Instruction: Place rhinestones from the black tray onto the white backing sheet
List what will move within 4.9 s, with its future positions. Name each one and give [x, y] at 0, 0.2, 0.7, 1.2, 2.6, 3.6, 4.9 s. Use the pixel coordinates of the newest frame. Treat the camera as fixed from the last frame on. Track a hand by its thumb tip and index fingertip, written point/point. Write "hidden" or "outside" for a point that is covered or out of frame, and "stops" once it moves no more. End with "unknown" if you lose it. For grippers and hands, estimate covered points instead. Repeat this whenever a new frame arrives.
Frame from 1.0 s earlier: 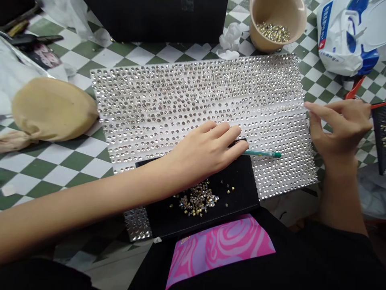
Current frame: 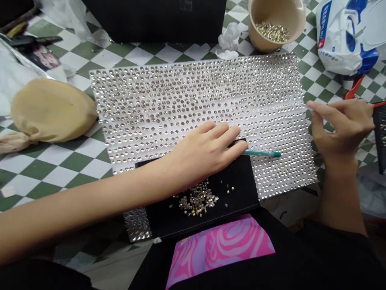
right hand: [313, 113]/[310, 103] [312, 113]/[310, 104] [315, 113]/[314, 104] [314, 113]/[314, 103] [316, 113]/[315, 103] [319, 115]/[319, 106] [319, 117]/[319, 107]

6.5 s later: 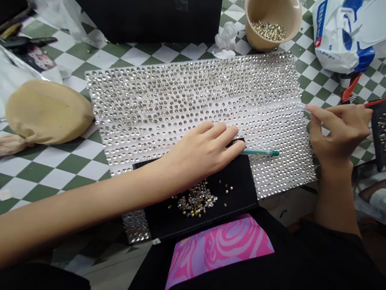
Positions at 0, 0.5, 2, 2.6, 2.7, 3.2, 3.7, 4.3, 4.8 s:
small clear glue applicator cone: [308, 110] [308, 111] [302, 113] [301, 112] [300, 112] [298, 113] [296, 113] [299, 112] [293, 114]
right hand: [314, 117]/[309, 106] [314, 117]/[309, 107] [307, 117]/[302, 108] [308, 118]/[301, 108] [305, 119]/[299, 109] [304, 119]/[297, 110] [303, 119]/[296, 108] [307, 119]/[298, 109] [298, 119]/[291, 109]

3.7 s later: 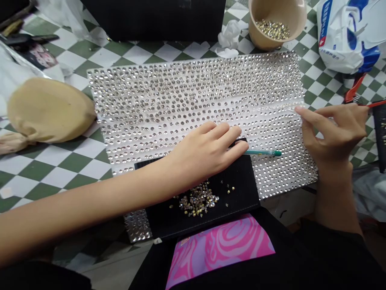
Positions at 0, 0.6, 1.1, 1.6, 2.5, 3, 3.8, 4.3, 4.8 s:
small clear glue applicator cone: [299, 113] [302, 112] [295, 114] [296, 113] [294, 114] [287, 116] [284, 115] [281, 116] [281, 114]
right hand: [306, 119]/[299, 108] [310, 120]/[301, 109] [301, 120]/[294, 109] [302, 119]/[295, 109] [300, 120]/[293, 110] [293, 120]/[285, 112] [292, 121]/[283, 112] [289, 121]/[280, 113] [288, 118]/[280, 111]

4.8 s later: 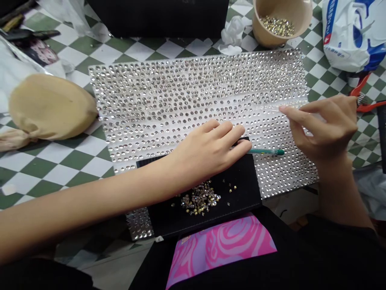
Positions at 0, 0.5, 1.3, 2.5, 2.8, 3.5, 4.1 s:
small clear glue applicator cone: [283, 113] [280, 113] [345, 63] [286, 107] [285, 107] [292, 99] [280, 120]
right hand: [291, 117]/[283, 109] [288, 117]/[277, 110] [346, 71]/[327, 64] [278, 112]/[282, 108] [279, 111]/[279, 107] [291, 108]/[284, 93] [282, 130]/[275, 113]

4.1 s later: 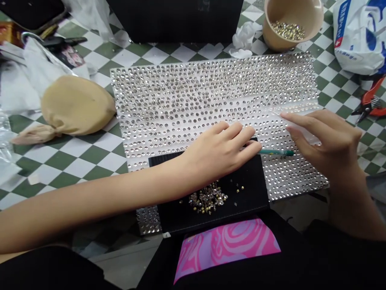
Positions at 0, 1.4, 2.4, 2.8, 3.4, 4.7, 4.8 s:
small clear glue applicator cone: [289, 121] [284, 124] [280, 123] [277, 122] [277, 123] [268, 123] [266, 123]
right hand: [291, 131]/[285, 114] [290, 132]/[280, 120] [286, 131]/[276, 119] [284, 131]/[275, 119] [284, 131]/[274, 119] [278, 130]/[263, 119] [276, 130]/[262, 120]

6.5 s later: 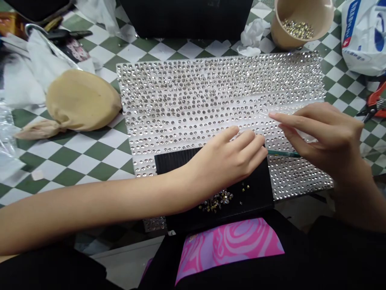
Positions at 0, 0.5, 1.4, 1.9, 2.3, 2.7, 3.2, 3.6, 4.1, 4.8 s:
small clear glue applicator cone: [276, 120] [266, 123] [266, 122] [261, 122] [265, 120] [255, 123] [259, 122] [252, 124] [252, 125] [247, 123]
right hand: [285, 129]/[273, 117] [276, 130]/[263, 120] [276, 130]/[263, 120] [272, 131]/[257, 121] [275, 128]/[262, 118] [267, 131]/[252, 121] [271, 129]/[255, 121] [264, 131]/[251, 121] [264, 133]/[249, 122] [258, 130]/[245, 122]

